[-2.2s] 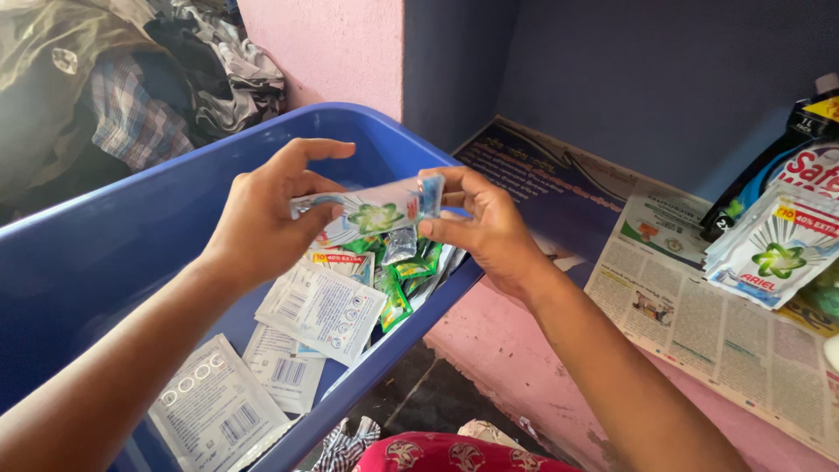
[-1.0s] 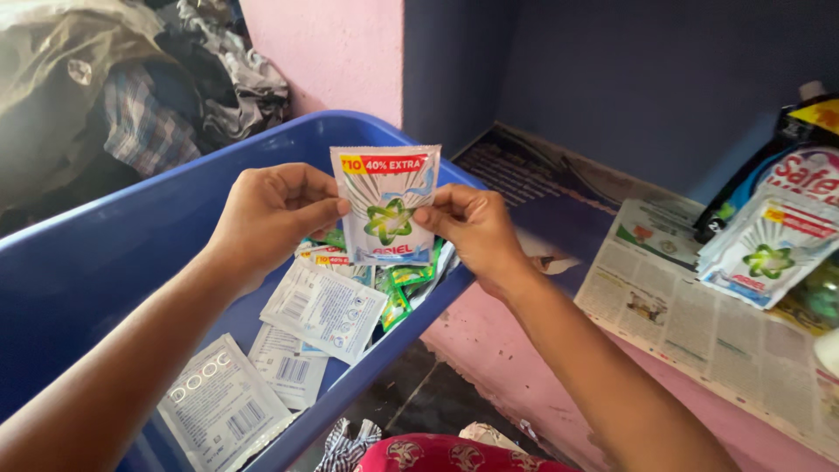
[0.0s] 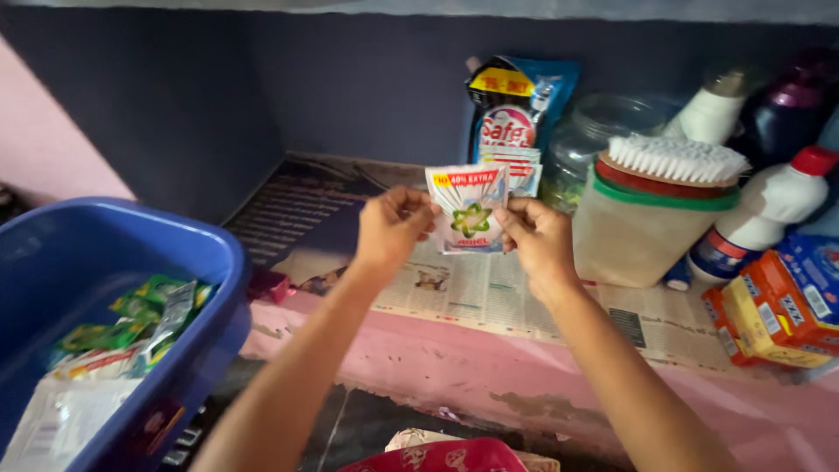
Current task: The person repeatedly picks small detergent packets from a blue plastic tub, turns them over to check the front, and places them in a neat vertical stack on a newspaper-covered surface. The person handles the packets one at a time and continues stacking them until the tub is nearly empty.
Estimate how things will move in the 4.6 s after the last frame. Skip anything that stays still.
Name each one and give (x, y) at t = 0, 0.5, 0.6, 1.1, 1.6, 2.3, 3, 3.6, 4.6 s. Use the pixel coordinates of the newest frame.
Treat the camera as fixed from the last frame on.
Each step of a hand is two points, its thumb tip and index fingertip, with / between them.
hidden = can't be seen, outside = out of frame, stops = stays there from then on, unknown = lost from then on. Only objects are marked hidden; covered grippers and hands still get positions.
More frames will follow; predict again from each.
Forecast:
white Ariel detergent packet: (468, 210) (505, 216) (502, 212) (505, 206) stops
left hand: (436, 208)/(434, 205) (483, 201)/(480, 200) (482, 198)/(481, 198) (488, 208)/(479, 198) (491, 239)/(468, 204) (500, 214)/(478, 194) (502, 238)/(465, 193) (453, 202)/(418, 161) (37, 471)/(60, 370)
right hand: (497, 213)/(495, 211) (524, 228)/(530, 209) (521, 226)/(531, 203) (515, 241)/(541, 195) (514, 255)/(509, 237) (514, 250)/(514, 219) (518, 246)/(520, 227) (502, 246)/(501, 230) (167, 339)/(155, 330)

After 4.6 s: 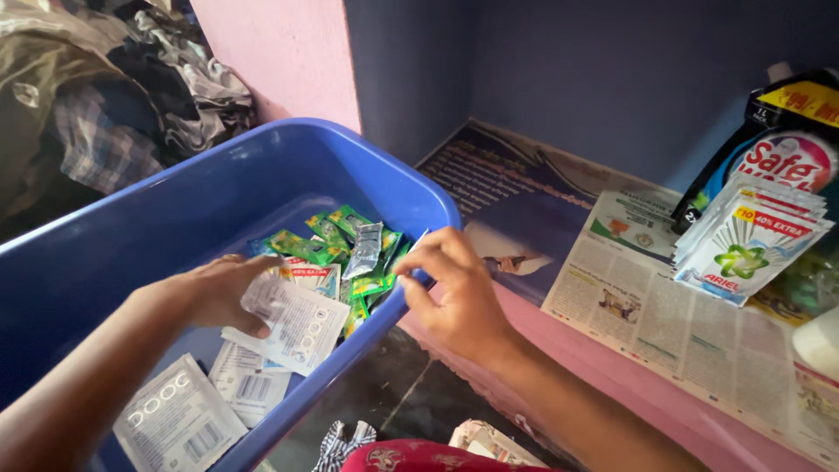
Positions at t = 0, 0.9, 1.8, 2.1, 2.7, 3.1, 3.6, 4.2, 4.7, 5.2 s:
white Ariel detergent packet: (291, 321) (338, 225) (722, 238) (721, 278) (733, 297) (745, 299) (751, 297) (757, 291) (764, 286) (766, 268)
left hand: (258, 342)/(283, 261) (306, 176)/(307, 171) (662, 285)/(667, 263) (666, 249)/(661, 247) (763, 268)/(775, 236) (682, 316)/(684, 296) (701, 302)/(703, 304) (704, 300)/(705, 299) (713, 297)/(711, 294) (715, 277)/(710, 274)
right hand: (406, 281)/(402, 270) (444, 257)/(441, 234) (727, 288)/(740, 250) (722, 319)/(726, 281) (731, 319)/(732, 305) (760, 322)/(757, 315) (777, 328)/(813, 316) (784, 332)/(793, 337) (782, 340)/(785, 319) (745, 343)/(786, 299)

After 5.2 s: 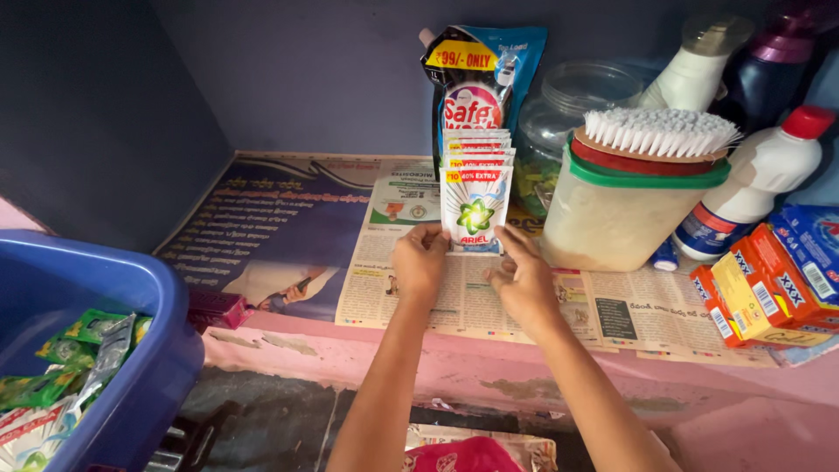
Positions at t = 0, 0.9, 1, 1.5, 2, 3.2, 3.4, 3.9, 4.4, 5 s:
white Ariel detergent packet: (476, 210) (482, 199) (483, 199) (482, 198) (483, 197) (484, 201) (484, 201) (487, 200) stops
left hand: (446, 233)/(445, 231) (458, 233)/(447, 224) (463, 236)/(448, 223) (467, 239)/(444, 210) (468, 237)/(444, 207) (479, 232)/(441, 205) (481, 232)/(436, 202) (476, 235)/(427, 203) (425, 207)/(377, 148) outside
right hand: (487, 275)/(497, 228) (492, 276)/(504, 219) (494, 276)/(505, 219) (488, 271)/(488, 232) (487, 270)/(489, 229) (492, 268)/(490, 232) (493, 267)/(489, 233) (493, 265)/(492, 239) (474, 267)/(472, 242) (264, 302)/(251, 282)

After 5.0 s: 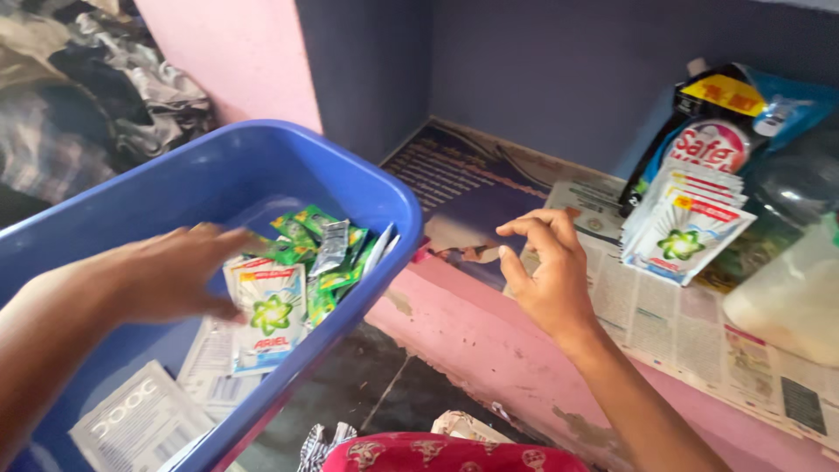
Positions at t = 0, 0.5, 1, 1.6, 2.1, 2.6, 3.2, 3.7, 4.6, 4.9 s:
white Ariel detergent packet: (269, 316) (269, 316) (272, 316) (241, 275) (454, 249) (606, 281) (671, 266) (667, 243) (693, 278) (679, 266)
left hand: (243, 326)/(264, 245) (248, 337)/(221, 278) (256, 321)/(236, 252) (236, 250)/(253, 181) (451, 225)/(503, 129) (644, 202)/(690, 152) (672, 298)/(665, 275) (650, 266)/(660, 250) (662, 295)/(664, 282) (647, 283)/(653, 271)
right hand: (503, 253)/(503, 232) (406, 270)/(402, 254) (403, 285)/(394, 265) (402, 295)/(396, 263) (489, 270)/(512, 212) (647, 290)/(641, 275) (650, 343)/(659, 307) (695, 315)/(715, 281) (709, 309)/(709, 292) (695, 312)/(703, 287)

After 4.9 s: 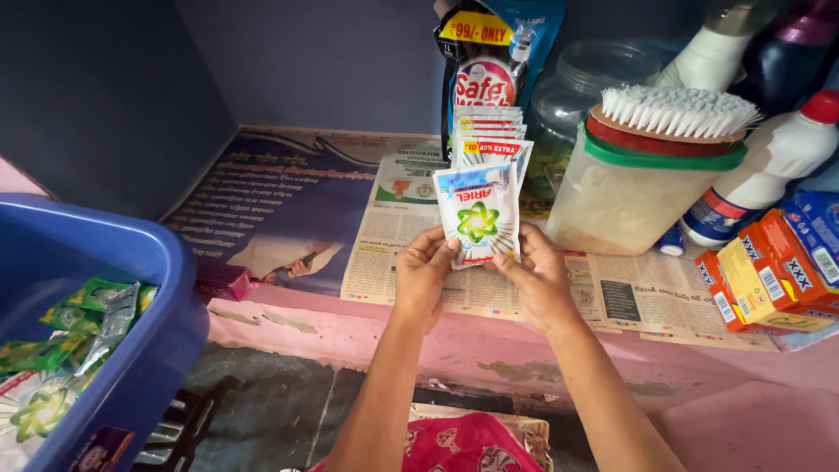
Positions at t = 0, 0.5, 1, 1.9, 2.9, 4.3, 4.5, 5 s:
white Ariel detergent packet: (477, 215) (471, 216) (494, 225) (488, 220) (482, 213) (491, 188) stops
left hand: (453, 241)/(458, 228) (448, 232)/(454, 226) (441, 233)/(439, 215) (470, 237)/(472, 241) (457, 229)/(461, 229) (479, 236)/(450, 204) (477, 229)/(449, 200) (489, 231)/(449, 195)
right hand: (495, 254)/(499, 227) (501, 252)/(506, 223) (519, 201)/(527, 161) (511, 251)/(516, 227) (507, 263)/(507, 231) stops

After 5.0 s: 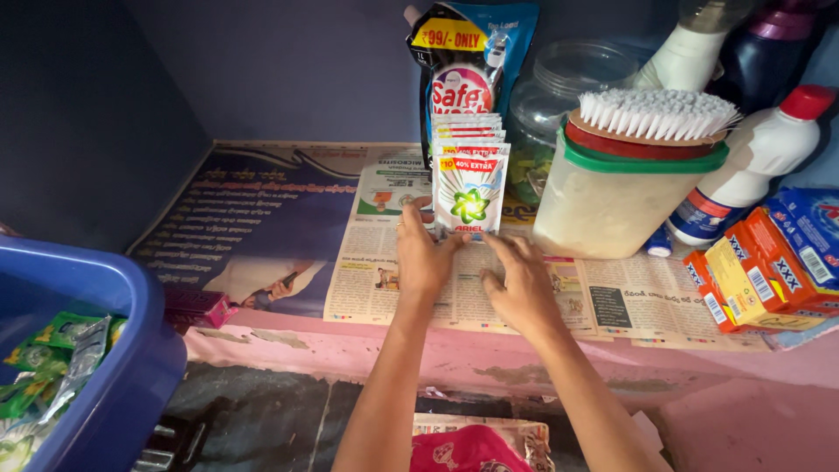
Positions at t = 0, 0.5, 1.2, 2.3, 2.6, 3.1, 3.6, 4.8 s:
white Ariel detergent packet: (4, 469) (4, 469) (4, 469) (4, 469) (4, 469) (4, 469) outside outside
left hand: (468, 238)/(426, 203) (471, 238)/(421, 199) (449, 292)/(416, 225) outside outside outside outside outside
right hand: (484, 274)/(488, 232) (495, 269)/(490, 246) (493, 266)/(489, 254) (271, 281)/(264, 269) outside (51, 458)/outside outside outside

